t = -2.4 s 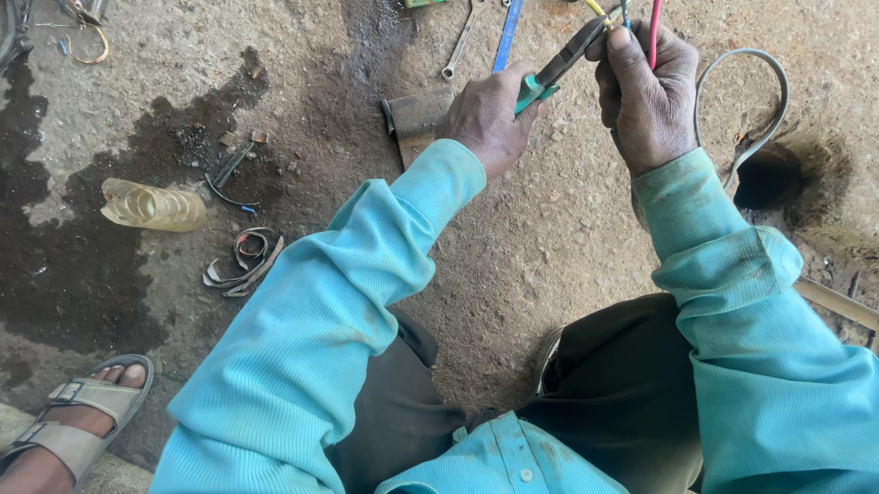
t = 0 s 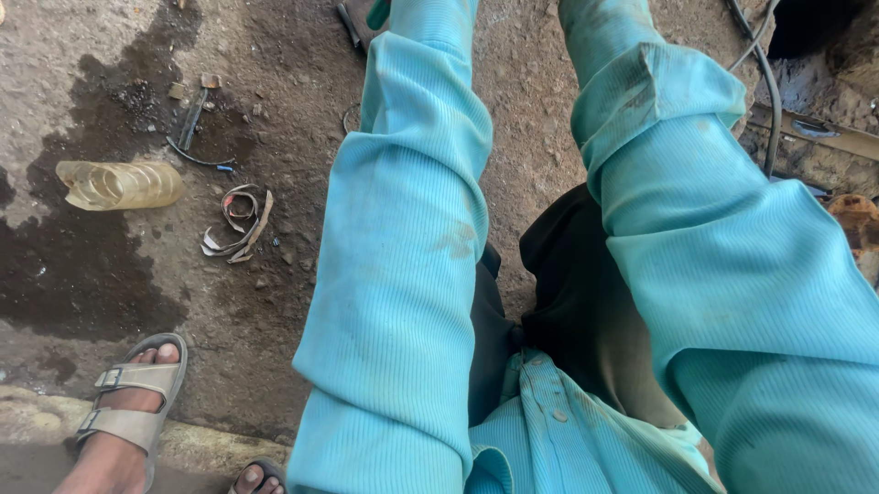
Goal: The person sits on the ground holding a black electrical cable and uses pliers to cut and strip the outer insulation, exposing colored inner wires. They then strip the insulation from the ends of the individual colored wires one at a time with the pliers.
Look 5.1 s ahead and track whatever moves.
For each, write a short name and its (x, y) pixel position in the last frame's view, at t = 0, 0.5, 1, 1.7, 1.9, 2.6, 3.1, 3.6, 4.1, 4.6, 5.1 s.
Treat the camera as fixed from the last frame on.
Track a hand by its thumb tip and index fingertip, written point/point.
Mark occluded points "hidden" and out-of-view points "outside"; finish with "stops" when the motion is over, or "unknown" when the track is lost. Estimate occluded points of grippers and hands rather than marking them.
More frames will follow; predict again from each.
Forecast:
green-handled cutting pliers: hidden hidden outside outside outside outside outside (560, 93) (535, 108) (535, 80) (551, 50)
dark cable with colored inner wires: hidden hidden outside outside outside outside outside (768, 78) (727, 128) (701, 60) (687, 30)

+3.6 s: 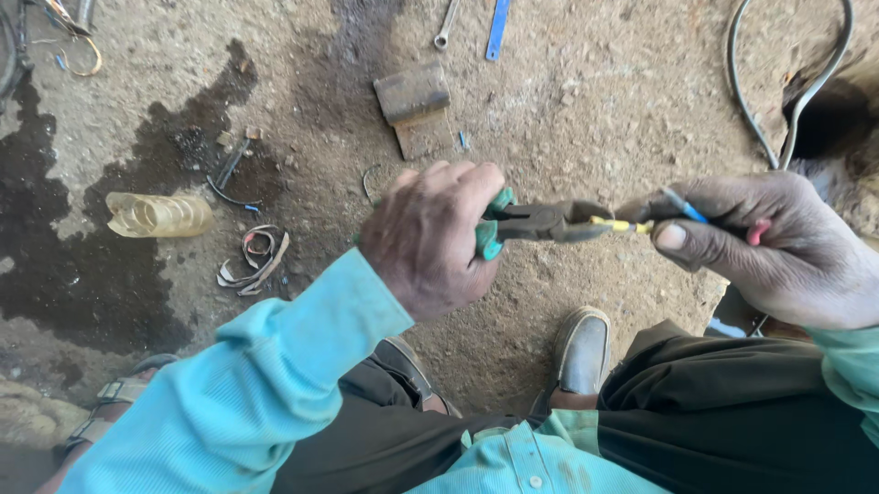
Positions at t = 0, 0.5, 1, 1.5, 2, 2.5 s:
green-handled cutting pliers: (519, 222) (496, 232) (508, 198) (524, 175) (516, 137) (540, 70)
dark cable with colored inner wires: (721, 231) (688, 265) (662, 202) (640, 182) (635, 149) (656, 76)
left hand: (494, 230)/(482, 212) (471, 213)/(474, 189) (519, 213)/(480, 209) (526, 199)/(499, 180) (528, 155)/(478, 163) (546, 94)/(501, 80)
right hand: (660, 246)/(635, 219) (640, 285)/(608, 267) (628, 212)/(601, 201) (607, 171)/(586, 171) (601, 133)/(578, 136) (627, 46)/(601, 63)

